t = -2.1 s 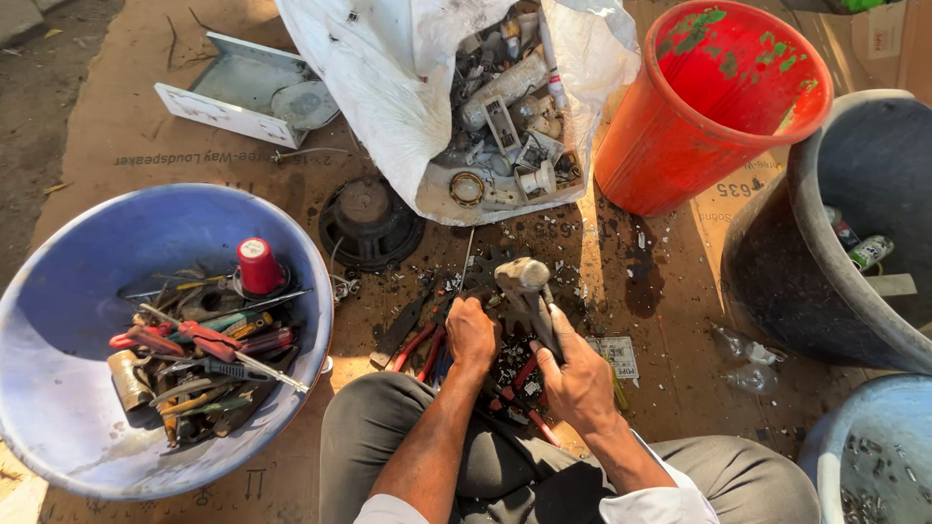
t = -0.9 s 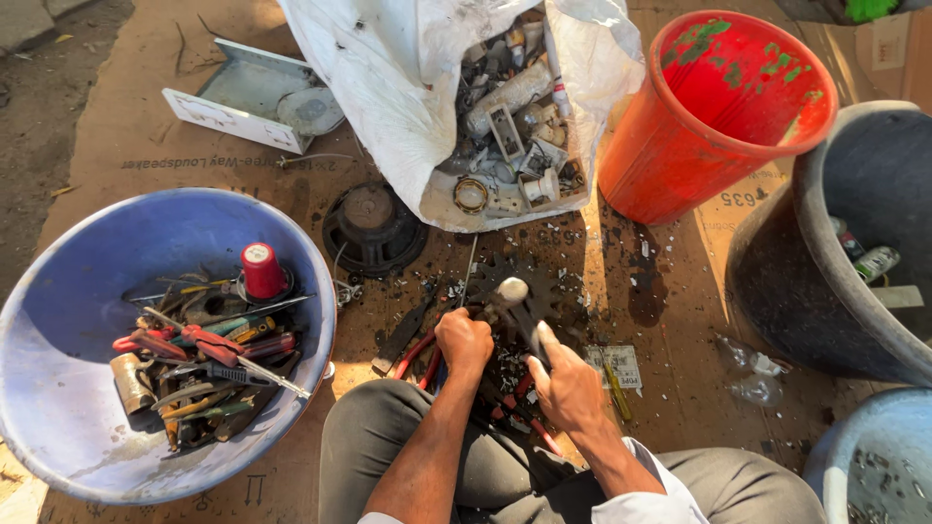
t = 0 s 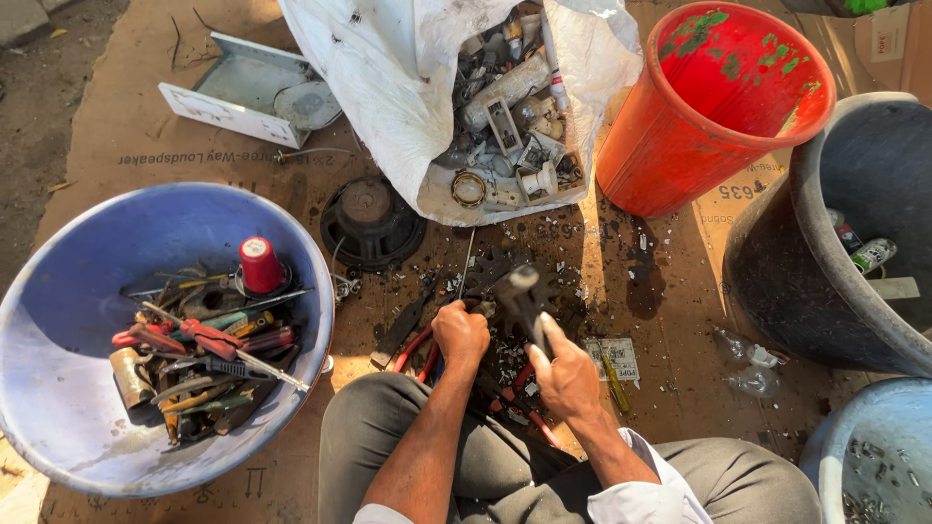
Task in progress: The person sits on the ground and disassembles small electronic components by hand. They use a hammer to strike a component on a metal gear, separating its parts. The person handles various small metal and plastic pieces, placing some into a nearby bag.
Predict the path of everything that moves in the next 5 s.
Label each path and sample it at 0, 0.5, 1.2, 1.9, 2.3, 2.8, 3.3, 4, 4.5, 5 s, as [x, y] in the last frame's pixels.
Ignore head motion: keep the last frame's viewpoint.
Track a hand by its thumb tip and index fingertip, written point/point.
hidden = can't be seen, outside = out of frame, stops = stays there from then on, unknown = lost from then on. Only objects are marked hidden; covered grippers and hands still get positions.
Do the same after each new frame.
hammer with dark handle: [532, 319] [569, 345] [562, 365] stops
small white component with metal pins: hidden [497, 310] [516, 327] [497, 315] [500, 314] [525, 326] [503, 318] [472, 295] [451, 279] [486, 297]
thin metal pin: hidden hidden [565, 316] [553, 317] [554, 321] [553, 330] [551, 338] hidden hidden hidden
left hand: [472, 313]/[473, 307] [487, 309]/[488, 302] [523, 330]/[527, 319] [493, 306]/[499, 302] [506, 312]/[513, 327] [528, 325]/[532, 330] [510, 313]/[519, 316] [473, 294]/[474, 286] [443, 275]/[443, 267] [488, 299]/[489, 287]
right hand: [531, 347]/[545, 313] [554, 349]/[559, 347] [588, 316]/[576, 321] [574, 327]/[565, 322] [564, 332]/[560, 316] [529, 346]/[531, 335] [586, 311]/[549, 313] [569, 354]/[575, 339] [527, 353]/[532, 354] outside

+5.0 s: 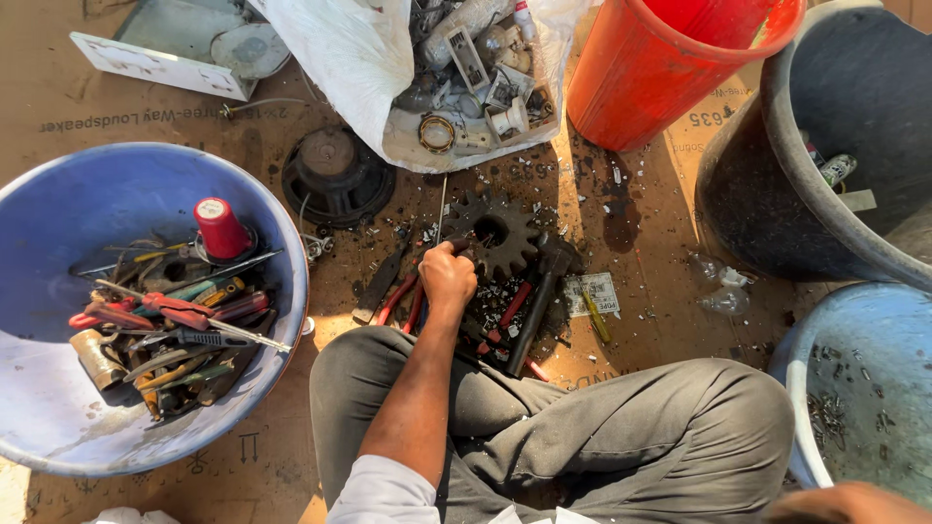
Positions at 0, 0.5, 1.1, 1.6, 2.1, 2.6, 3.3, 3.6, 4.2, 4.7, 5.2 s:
hammer with dark handle: [542, 297] [542, 297] [539, 303] [554, 278] [503, 284] [504, 282] [508, 277] stops
left hand: [461, 251]/[461, 239] [484, 283]/[488, 301] [445, 275]/[448, 269] [450, 278]/[444, 267] [443, 259]/[437, 258] [446, 266]/[435, 255] [453, 277]/[452, 270] [453, 271]/[454, 277] stops
right hand: [775, 521]/[752, 508] [586, 360]/[574, 331] [528, 314]/[558, 307] [537, 283]/[542, 298] [498, 298]/[508, 285] [500, 296]/[516, 290] [506, 293]/[517, 292] stops

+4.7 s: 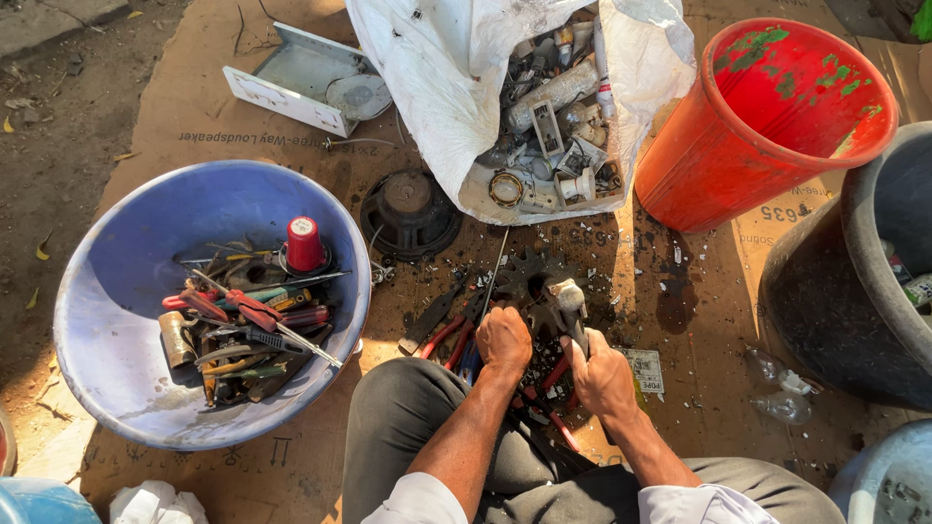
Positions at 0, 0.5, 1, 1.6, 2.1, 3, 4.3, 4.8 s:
hammer with dark handle: [577, 330] [570, 330] [559, 333] [574, 329] [573, 335] [574, 329] [590, 373] [590, 373]
small white component with metal pins: hidden hidden hidden hidden hidden hidden [592, 367] [557, 339]
left hand: [515, 318]/[514, 327] [512, 319]/[512, 325] [516, 322]/[514, 327] [511, 318]/[511, 323] [511, 321]/[509, 324] [507, 323]/[507, 328] [596, 368]/[592, 375] [557, 341]/[563, 339]
right hand: [570, 343]/[576, 347] [565, 344]/[572, 346] [555, 348]/[570, 354] [563, 334]/[576, 339] [567, 345]/[579, 349] [568, 337]/[568, 341] [640, 330]/[632, 329] [648, 330]/[638, 325]

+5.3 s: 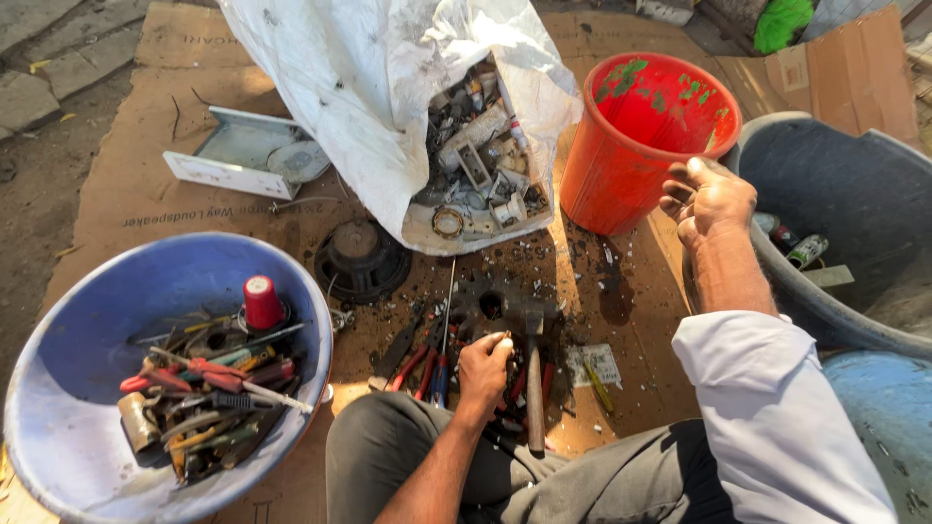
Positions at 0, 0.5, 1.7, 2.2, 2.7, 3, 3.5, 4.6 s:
hammer with dark handle: [534, 367] [534, 367] [534, 367] [534, 367] [532, 352] [540, 344] [523, 333] [513, 340]
small white component with metal pins: [507, 338] [536, 356] hidden [545, 353] hidden hidden hidden hidden
left hand: [507, 343]/[511, 340] [538, 356]/[538, 345] [495, 370]/[487, 375] [541, 359]/[538, 351] [474, 342]/[472, 340] [463, 335]/[470, 347] [471, 340]/[474, 349] [476, 342]/[476, 352]
right hand: [688, 167]/[682, 166] [542, 355]/[540, 342] [574, 398]/[579, 394] [551, 353]/[545, 351] [527, 359]/[540, 350] [527, 351]/[530, 357] [531, 365]/[540, 330] [528, 368]/[532, 333]

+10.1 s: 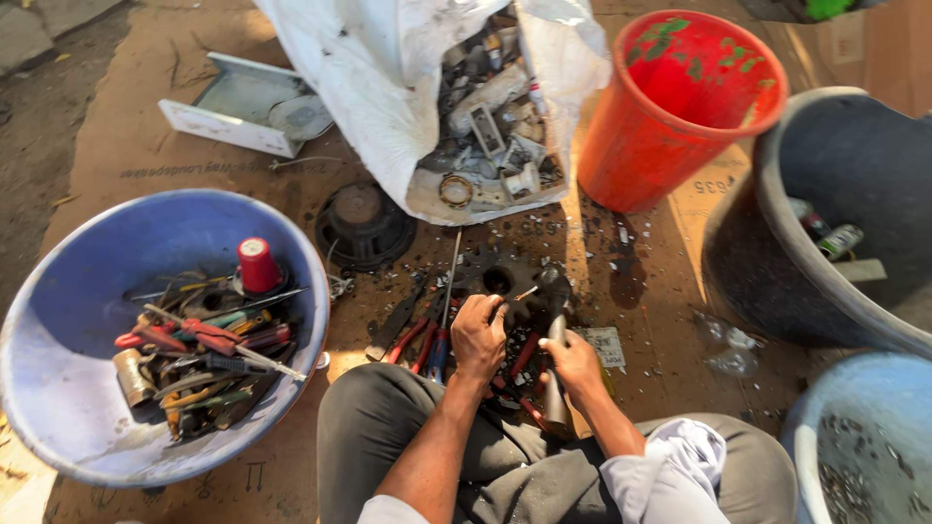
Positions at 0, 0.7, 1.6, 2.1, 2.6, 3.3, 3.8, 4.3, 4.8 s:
hammer with dark handle: [556, 327] [544, 344] stops
small white component with metal pins: [508, 301] [523, 322] [549, 330] [564, 335] hidden hidden hidden hidden hidden
brass ring: [456, 191] [456, 191] [456, 191] [456, 191] [456, 191] [453, 189] [474, 248] [581, 305] [579, 329]
brass ring: hidden hidden hidden hidden hidden [450, 188] [466, 247] [481, 282] [486, 287]
left hand: [503, 305]/[499, 302] [521, 319]/[521, 312] [526, 314]/[514, 312] [565, 338]/[571, 337] [460, 278]/[444, 263] [470, 281]/[450, 272] [456, 263]/[452, 255] [461, 276]/[465, 270] [467, 282]/[470, 276]
right hand: [542, 341]/[544, 338] [583, 315]/[575, 317] [695, 180]/[689, 185] [569, 340]/[565, 329] [871, 431]/[903, 432] [447, 201]/[441, 186] [489, 257]/[485, 244] [609, 321]/[603, 308] [591, 332]/[583, 321]

